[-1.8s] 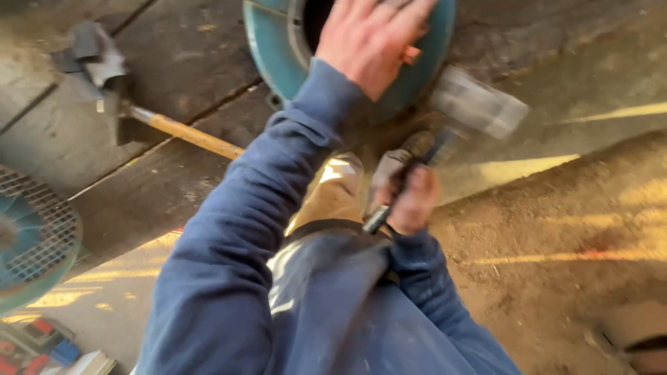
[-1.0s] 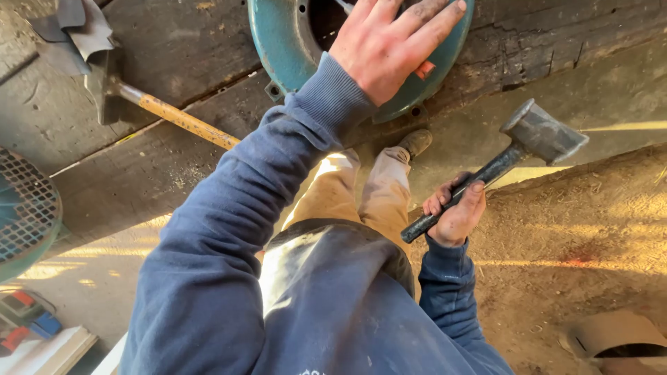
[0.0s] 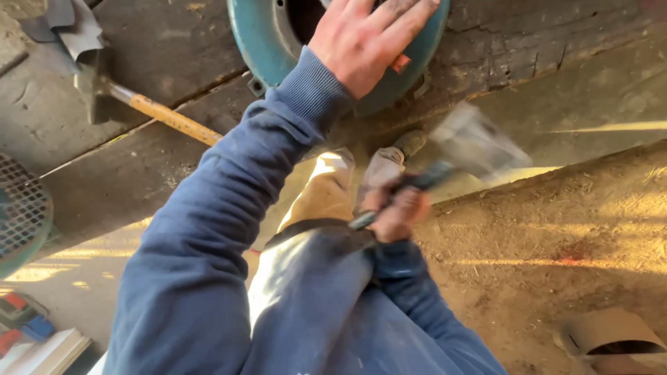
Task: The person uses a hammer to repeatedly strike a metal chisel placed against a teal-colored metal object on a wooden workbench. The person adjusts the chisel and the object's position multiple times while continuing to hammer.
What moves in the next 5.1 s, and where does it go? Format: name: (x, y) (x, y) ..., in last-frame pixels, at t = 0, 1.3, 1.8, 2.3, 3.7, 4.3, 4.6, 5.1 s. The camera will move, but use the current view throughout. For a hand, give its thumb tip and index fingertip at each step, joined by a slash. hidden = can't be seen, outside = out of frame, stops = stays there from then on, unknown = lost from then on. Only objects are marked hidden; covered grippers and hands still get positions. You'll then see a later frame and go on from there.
black-handled sledge hammer: (443, 172) (412, 126) (537, 169) (555, 142) (424, 117) (539, 113) (542, 115) (655, 133)
orange-handled chisel: (367, 33) (366, 27) (378, 24) (365, 45) (336, 38) (334, 32) (336, 31) (333, 26)
left hand: (396, 49)/outside (397, 36)/(418, 7) (412, 32)/outside (393, 43)/(410, 9) (383, 48)/outside (364, 31)/outside (365, 28)/outside (371, 28)/outside
right hand: (410, 193)/(396, 187) (393, 160)/(378, 162) (522, 188)/(491, 182) (534, 172)/(516, 167) (457, 153)/(449, 148) (518, 147)/(488, 149) (522, 152)/(496, 153) (624, 149)/(584, 125)

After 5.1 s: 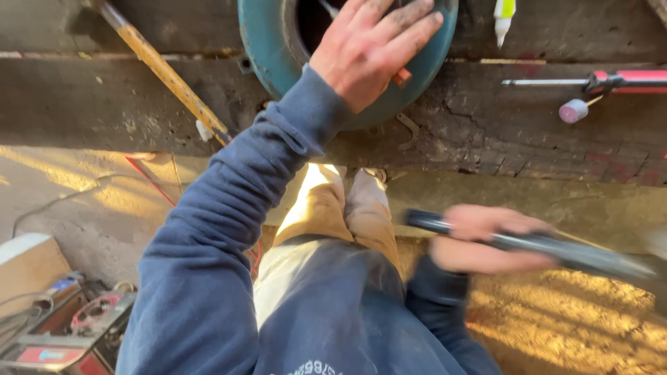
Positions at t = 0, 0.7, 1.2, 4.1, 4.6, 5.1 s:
black-handled sledge hammer: (573, 253) (515, 211) (501, 217) hidden hidden hidden
orange-handled chisel: (365, 42) (371, 35) (368, 35) hidden hidden (248, 190)
teal round motor end cover: (347, 26) (347, 26) (347, 26) (335, 84) (327, 74) (316, 58)
left hand: (399, 63)/(428, 15) (400, 37)/(429, 5) (400, 47)/(432, 5) (308, 211)/(304, 202) (301, 214)/(295, 205) (254, 189)/(242, 188)
right hand: (546, 255)/(527, 225) (485, 231)/(462, 217) (478, 236)/(457, 226) (370, 150)/(342, 89) unknown

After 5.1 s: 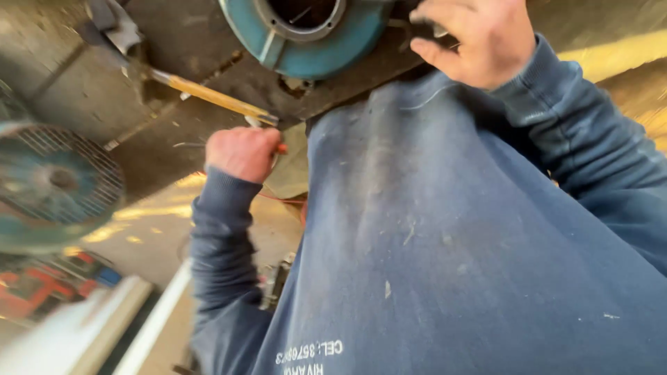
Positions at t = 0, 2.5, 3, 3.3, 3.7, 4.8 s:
black-handled sledge hammer: hidden (440, 147) (341, 89) (339, 92) (389, 135) (344, 70)
orange-handled chisel: (266, 144) outside outside outside outside outside
left hand: (271, 141)/(260, 144) outside unknown
right hand: (422, 42)/(429, 15) (413, 164)/(409, 150) (326, 119)/(319, 110) (329, 123)/(319, 116) (366, 154)/(352, 136) (355, 123)/(363, 116)

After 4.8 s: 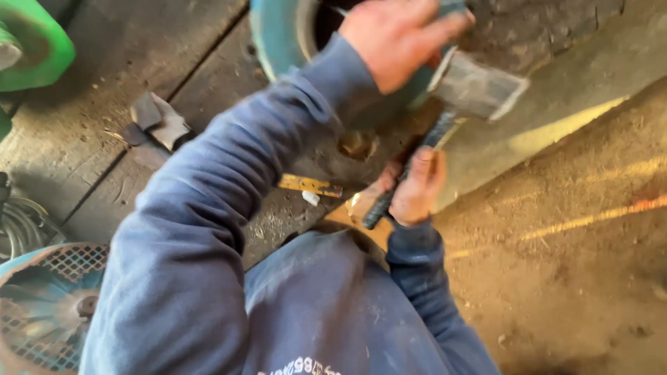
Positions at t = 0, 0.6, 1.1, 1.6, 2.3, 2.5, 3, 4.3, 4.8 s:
black-handled sledge hammer: (446, 123) (502, 161) (523, 164) (468, 119) (504, 180) (490, 175) (475, 184) (508, 185) (506, 184)
orange-handled chisel: (388, 36) (382, 33) (378, 31) (381, 125) (384, 243) (416, 243) (362, 99) (380, 13) (379, 10)
left hand: (431, 46)/(464, 12) (417, 38)/(455, 5) (416, 39)/(452, 2) unknown
right hand: (468, 169)/(473, 161) (492, 183)/(468, 174) (514, 186)/(488, 178) (482, 169)/(464, 158) (505, 199)/(480, 196) (493, 191)/(472, 194) (476, 193)/(465, 205) (503, 194)/(485, 205) (501, 194)/(483, 204)

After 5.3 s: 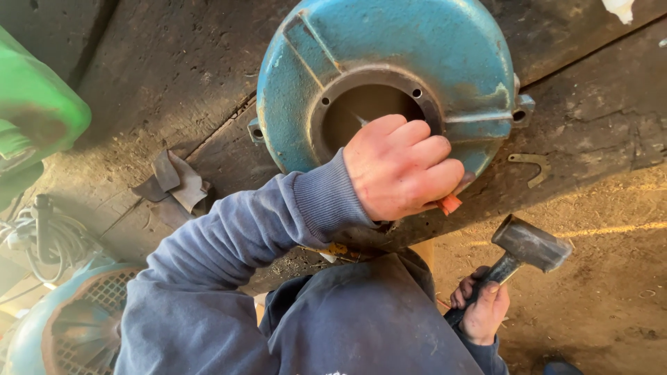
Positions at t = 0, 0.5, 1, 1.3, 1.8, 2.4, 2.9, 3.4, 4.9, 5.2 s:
black-handled sledge hammer: (507, 267) (466, 237) (522, 274) (507, 253) (549, 261) (557, 256) outside (615, 321) outside outside
orange-handled chisel: (406, 165) (405, 167) (397, 166) (413, 198) (375, 194) (371, 173) (376, 165) (367, 179) (369, 161) (371, 159)
left hand: (453, 202)/(437, 177) (447, 198)/(446, 174) (447, 195)/(438, 178) (468, 221)/(443, 220) (451, 216)/(415, 210) (440, 200)/(412, 192) (448, 186)/(422, 180) (425, 195)/(410, 194) (431, 172)/(412, 169) (435, 172)/(413, 168)
right hand: (497, 288)/(479, 275) (426, 267)/(432, 237) (470, 287)/(464, 257) (493, 277)/(475, 257) (535, 284)/(525, 268) (546, 277)/(534, 263) (652, 323)/(645, 289) (587, 328)/(535, 294) (639, 313)/(583, 274) outside

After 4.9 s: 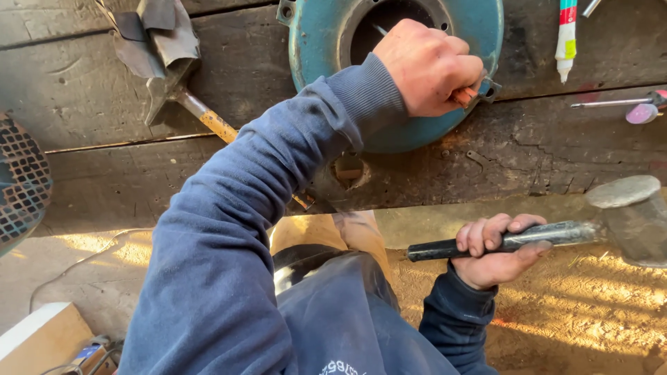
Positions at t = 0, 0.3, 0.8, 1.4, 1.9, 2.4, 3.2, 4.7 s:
black-handled sledge hammer: (573, 233) (614, 263) (571, 214) (520, 215) (515, 214) (540, 215) (572, 257) outside
orange-handled chisel: (422, 64) (422, 62) (425, 59) (411, 59) (404, 58) (403, 57) (428, 273) outside
left hand: (467, 90)/(457, 79) (470, 90)/(459, 79) (461, 95)/(451, 84) (463, 81)/(452, 72) (459, 80)/(451, 71) (463, 80)/(452, 69) (437, 261)/(427, 254) (492, 268)/(491, 258)
right hand: (552, 252)/(514, 230) (626, 281)/(582, 247) (536, 230)/(498, 221) (519, 231)/(486, 223) (521, 228)/(487, 220) (545, 231)/(507, 222) (543, 252)/(540, 253) outside

